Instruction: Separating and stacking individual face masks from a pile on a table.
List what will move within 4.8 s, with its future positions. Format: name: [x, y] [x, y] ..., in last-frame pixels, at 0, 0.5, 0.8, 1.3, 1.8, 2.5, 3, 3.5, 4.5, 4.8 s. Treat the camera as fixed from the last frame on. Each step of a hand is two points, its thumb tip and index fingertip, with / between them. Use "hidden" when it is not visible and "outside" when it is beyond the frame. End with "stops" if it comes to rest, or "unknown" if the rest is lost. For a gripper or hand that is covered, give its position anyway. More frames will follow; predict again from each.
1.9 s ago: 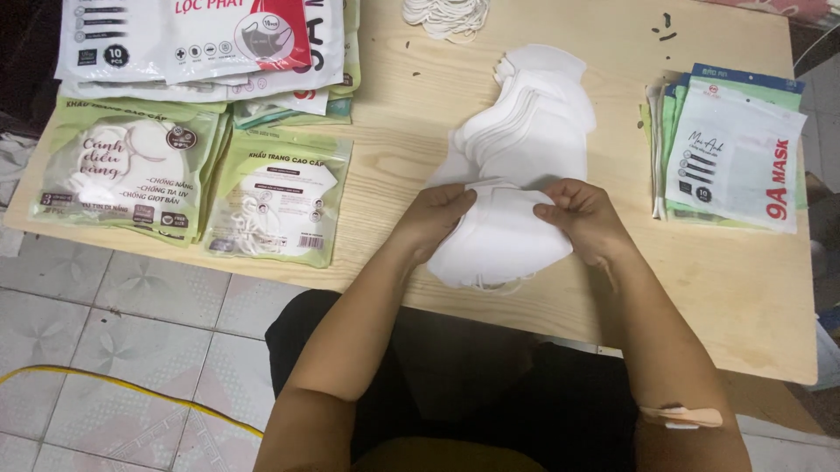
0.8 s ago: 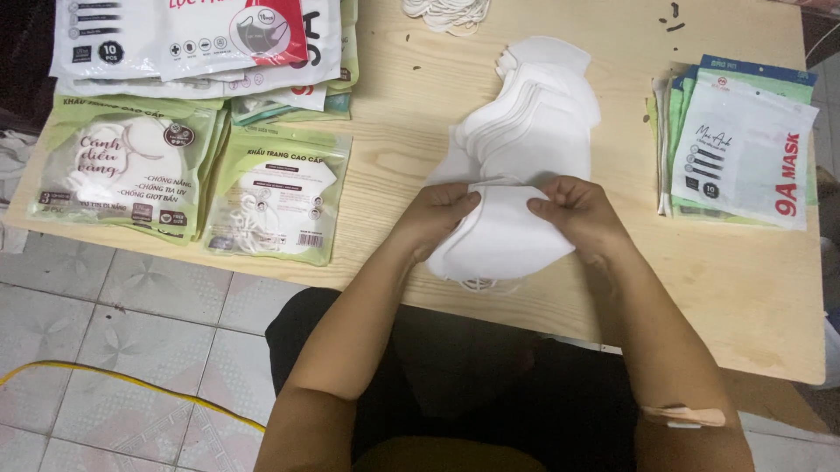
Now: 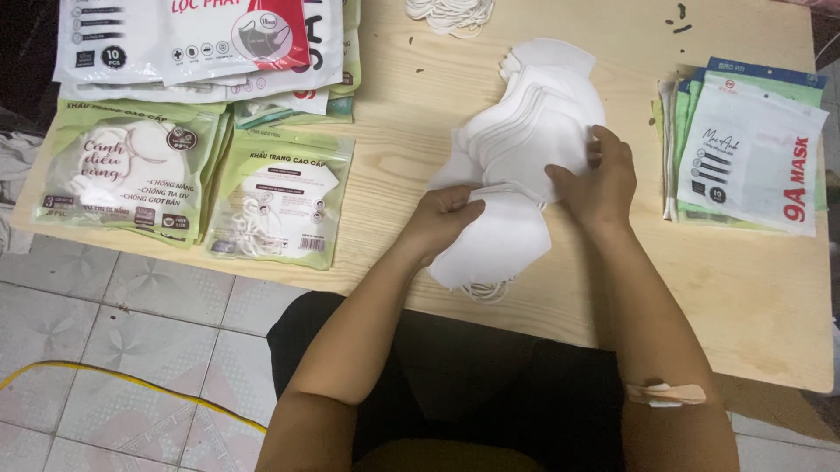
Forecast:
stack of white face masks: [491, 241] [490, 242] [491, 244] [493, 243] [491, 241] [482, 250] [485, 248] [492, 245] [492, 244] [474, 251]
white face mask: [545, 147] [585, 174] [508, 233] hidden hidden hidden hidden hidden hidden hidden
white face mask: hidden hidden [542, 146] [542, 146] [551, 157] [523, 229] [510, 234] [502, 236] hidden hidden
white face mask: hidden hidden hidden hidden hidden [542, 140] [542, 140] [542, 140] [571, 140] [526, 220]
left hand: [492, 201]/[490, 199] [479, 202]/[491, 197] [487, 198]/[484, 198] [492, 203]/[487, 195] [479, 214]/[486, 175] [471, 183]/[484, 196] [488, 196]/[490, 205] [482, 183]/[489, 199] [481, 205]/[488, 215] [478, 187]/[483, 199]
right hand: [554, 169]/[598, 132] [618, 156]/[632, 160] [528, 212]/[530, 201] [556, 174]/[564, 164] [585, 156]/[600, 151] [558, 203]/[569, 181] [555, 205]/[562, 194] [534, 205]/[536, 201] [633, 138]/[649, 140] [565, 192]/[573, 187]

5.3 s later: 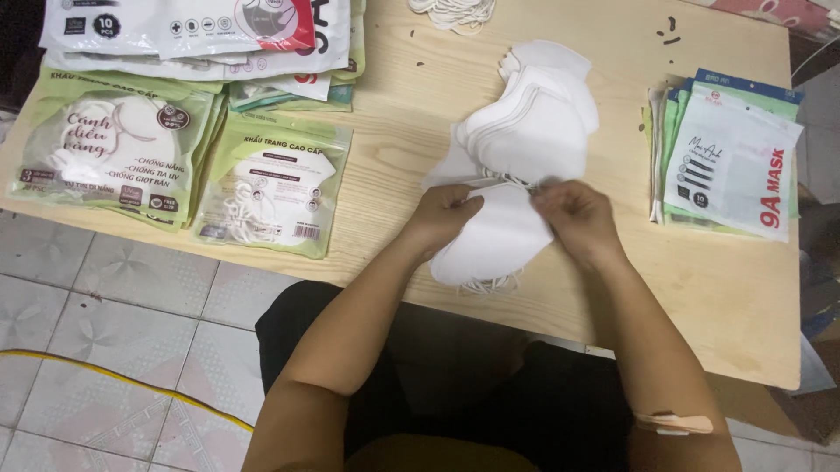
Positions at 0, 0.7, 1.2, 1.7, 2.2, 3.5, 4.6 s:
stack of white face masks: [491, 239] [492, 238] [481, 242] [491, 237] [488, 239] [475, 245] [490, 238]
white face mask: [535, 136] [563, 139] [508, 223] hidden hidden hidden hidden
white face mask: hidden hidden [530, 134] [530, 134] [535, 139] [514, 221] hidden
left hand: [478, 198]/[477, 204] [475, 195]/[481, 188] [483, 181]/[477, 186] [484, 186]/[485, 196] [483, 185]/[483, 197] [471, 184]/[472, 188] [482, 189]/[483, 195]
right hand: [533, 198]/[538, 194] [612, 141]/[621, 140] [551, 200]/[557, 195] [549, 173]/[554, 175] [559, 164]/[592, 140] [550, 193]/[560, 185] [569, 158]/[578, 159]

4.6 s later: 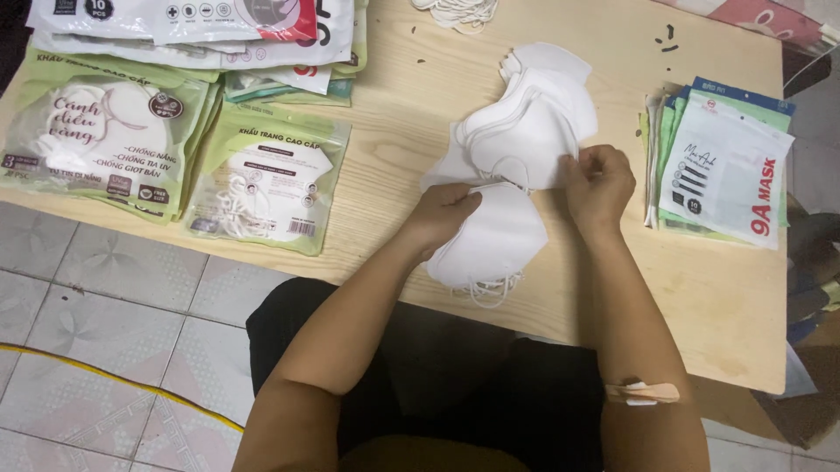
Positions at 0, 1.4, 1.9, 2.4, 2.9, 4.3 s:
stack of white face masks: [490, 239] [491, 239] [489, 240] [490, 241] [471, 243] [491, 241]
white face mask: [533, 144] [495, 235] hidden hidden hidden hidden
white face mask: hidden [533, 140] [534, 142] [559, 137] [547, 211] [499, 236]
right hand: [571, 161]/[580, 163] [558, 169]/[595, 144] [574, 161]/[585, 157] [619, 140]/[632, 136] [597, 183]/[597, 177] [536, 208]/[537, 202]

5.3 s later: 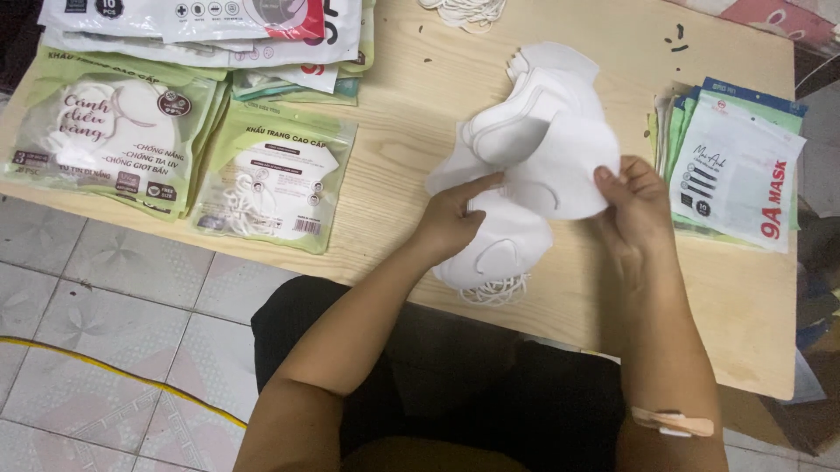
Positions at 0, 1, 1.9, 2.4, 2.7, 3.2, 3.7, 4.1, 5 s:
white face mask: [562, 163] [499, 240] hidden hidden hidden hidden hidden hidden hidden
small bunch of white face masks: hidden [539, 134] [608, 142] [522, 215] [507, 228] [500, 233] [507, 232] stops
left hand: [481, 212]/[500, 180] [489, 203]/[484, 207] [486, 197]/[488, 183] [478, 182]/[489, 184] [487, 183]/[497, 186] [485, 189]/[493, 195] [473, 192]/[481, 199] [484, 190]/[496, 196] [497, 188]/[505, 195]
right hand: [599, 167]/[607, 169] [562, 160]/[592, 145] [659, 158]/[690, 146] [564, 205]/[567, 192] [544, 212]/[547, 198] [529, 212]/[537, 199] [551, 199]/[558, 193] [554, 201]/[557, 197] [551, 196]/[550, 189]

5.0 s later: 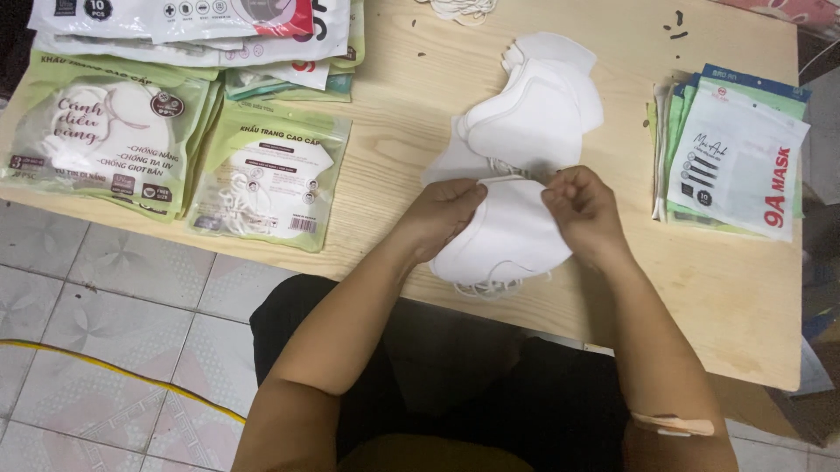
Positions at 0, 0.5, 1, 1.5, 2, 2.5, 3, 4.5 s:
white face mask: [530, 128] [531, 129] [536, 130] [512, 227] hidden hidden hidden hidden
white face mask: hidden hidden hidden hidden hidden hidden [547, 151] [509, 228]
left hand: [493, 183]/[502, 190] [489, 192]/[486, 197] [476, 208]/[485, 175] [492, 172]/[490, 194] [484, 200]/[485, 195] [480, 196]/[486, 194] [485, 203]/[496, 193] [480, 185]/[490, 189]
right hand: [549, 190]/[548, 183] [555, 148]/[586, 127] [581, 132]/[589, 131] [547, 197]/[552, 195] [527, 209]/[533, 191] [510, 215]/[514, 186] [557, 153]/[590, 125] [520, 203]/[524, 197]

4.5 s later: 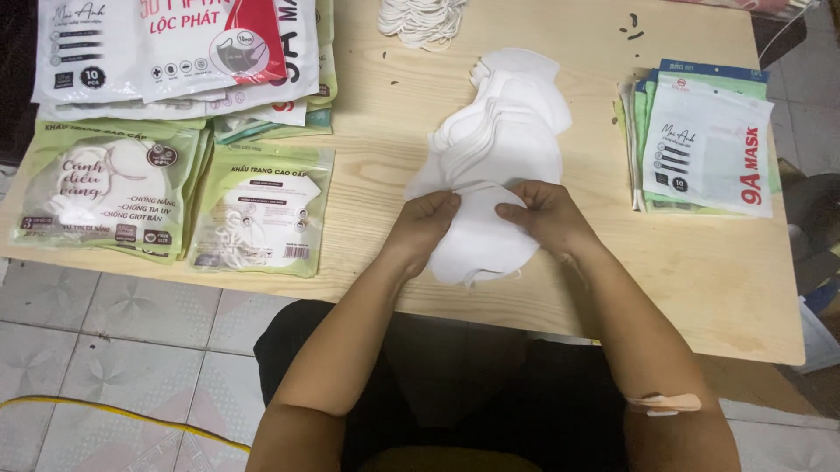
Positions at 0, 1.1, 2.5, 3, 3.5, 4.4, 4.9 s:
stack of white face masks: [480, 241] [483, 238] [461, 239] [480, 238] [468, 244] [474, 249] [480, 246]
white face mask: [517, 152] [507, 166] [505, 230] [487, 230] [472, 239] [479, 246] hidden
left hand: [455, 196]/[467, 199] [469, 207]/[472, 214] [457, 196]/[464, 198] [456, 194]/[468, 200] [463, 197]/[471, 207] [465, 213]/[475, 213] [468, 213]/[473, 216]
right hand: [495, 209]/[499, 202] [537, 160]/[552, 152] [543, 183]/[548, 166] [509, 198]/[508, 189] [479, 221]/[479, 192] [486, 223]/[491, 211] [524, 172]/[548, 142]

